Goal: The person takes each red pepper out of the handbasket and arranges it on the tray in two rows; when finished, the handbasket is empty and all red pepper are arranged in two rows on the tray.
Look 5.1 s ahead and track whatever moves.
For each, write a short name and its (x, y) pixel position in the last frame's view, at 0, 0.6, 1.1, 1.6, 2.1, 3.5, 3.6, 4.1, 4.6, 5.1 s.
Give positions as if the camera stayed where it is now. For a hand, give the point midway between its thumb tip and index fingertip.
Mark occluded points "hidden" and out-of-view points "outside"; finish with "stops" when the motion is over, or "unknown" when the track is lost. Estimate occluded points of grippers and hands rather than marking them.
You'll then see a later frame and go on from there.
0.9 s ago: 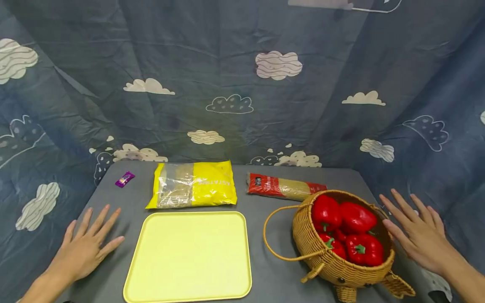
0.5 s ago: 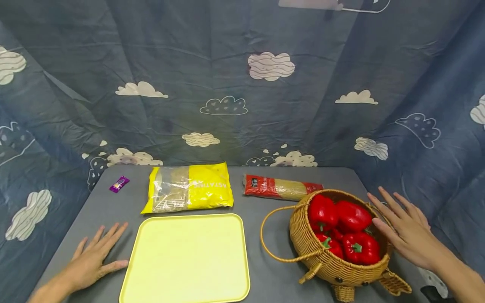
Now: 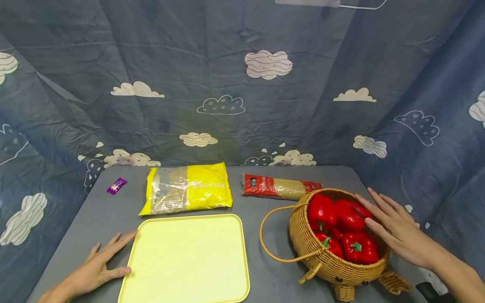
right hand: (367, 206) (351, 206) (339, 206) (332, 207) (329, 209) (327, 213) (326, 213) (328, 210) (334, 206) (327, 201)

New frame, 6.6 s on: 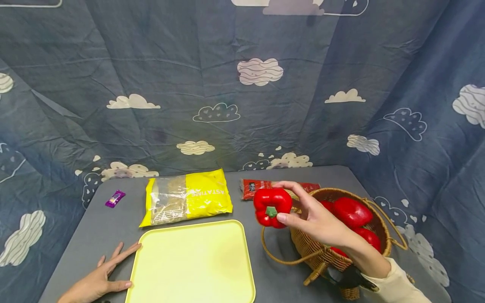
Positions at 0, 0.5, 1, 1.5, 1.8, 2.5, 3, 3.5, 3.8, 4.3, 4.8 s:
red bell pepper: (273, 207) (254, 214) (237, 222) (213, 229) (203, 231) (190, 227) (178, 230) (169, 234) (164, 235) (161, 240) (158, 239)
right hand: (281, 201) (260, 205) (242, 222) (219, 229) (208, 232) (195, 226) (182, 228) (172, 232) (168, 232) (165, 237) (161, 237)

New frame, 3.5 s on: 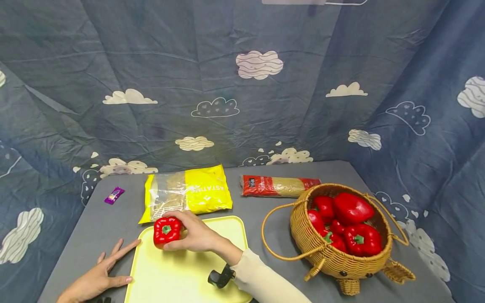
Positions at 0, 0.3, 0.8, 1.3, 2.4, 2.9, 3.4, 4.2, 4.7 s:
red bell pepper: (167, 231) (163, 233) (160, 237) (157, 236) stops
right hand: (171, 229) (167, 229) (164, 234) (161, 235) (160, 234) (163, 231) (161, 232) (165, 228) (173, 221)

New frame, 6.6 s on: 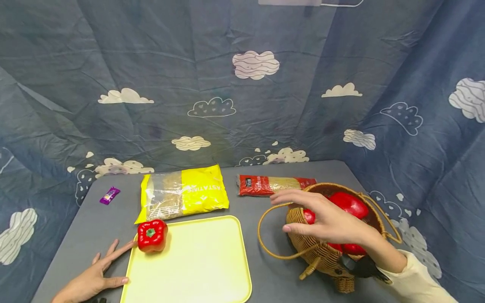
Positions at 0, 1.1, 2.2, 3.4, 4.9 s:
red bell pepper: (348, 205) (348, 205) (348, 209) (344, 201) (337, 194)
right hand: (284, 214) (343, 207) (343, 210) (341, 200) (332, 191)

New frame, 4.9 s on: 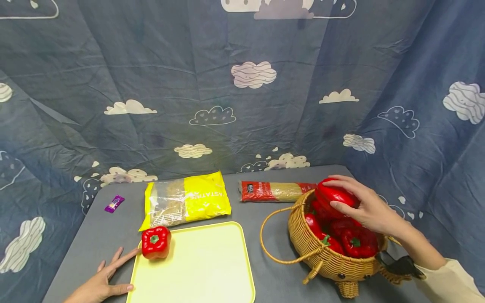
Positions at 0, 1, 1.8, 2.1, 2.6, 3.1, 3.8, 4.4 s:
red bell pepper: (336, 197) (317, 200) (290, 204) (283, 209) (271, 217) (258, 227) (235, 235) (218, 236)
right hand: (332, 193) (316, 201) (289, 205) (282, 209) (270, 218) (255, 226) (230, 235) (210, 236)

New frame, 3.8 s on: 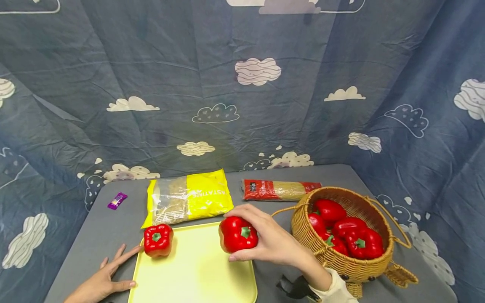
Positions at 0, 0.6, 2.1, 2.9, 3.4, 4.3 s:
red bell pepper: (238, 235) (220, 236) (198, 228) (190, 232) (188, 233) (186, 233)
right hand: (233, 235) (212, 236) (198, 227) (189, 229) stops

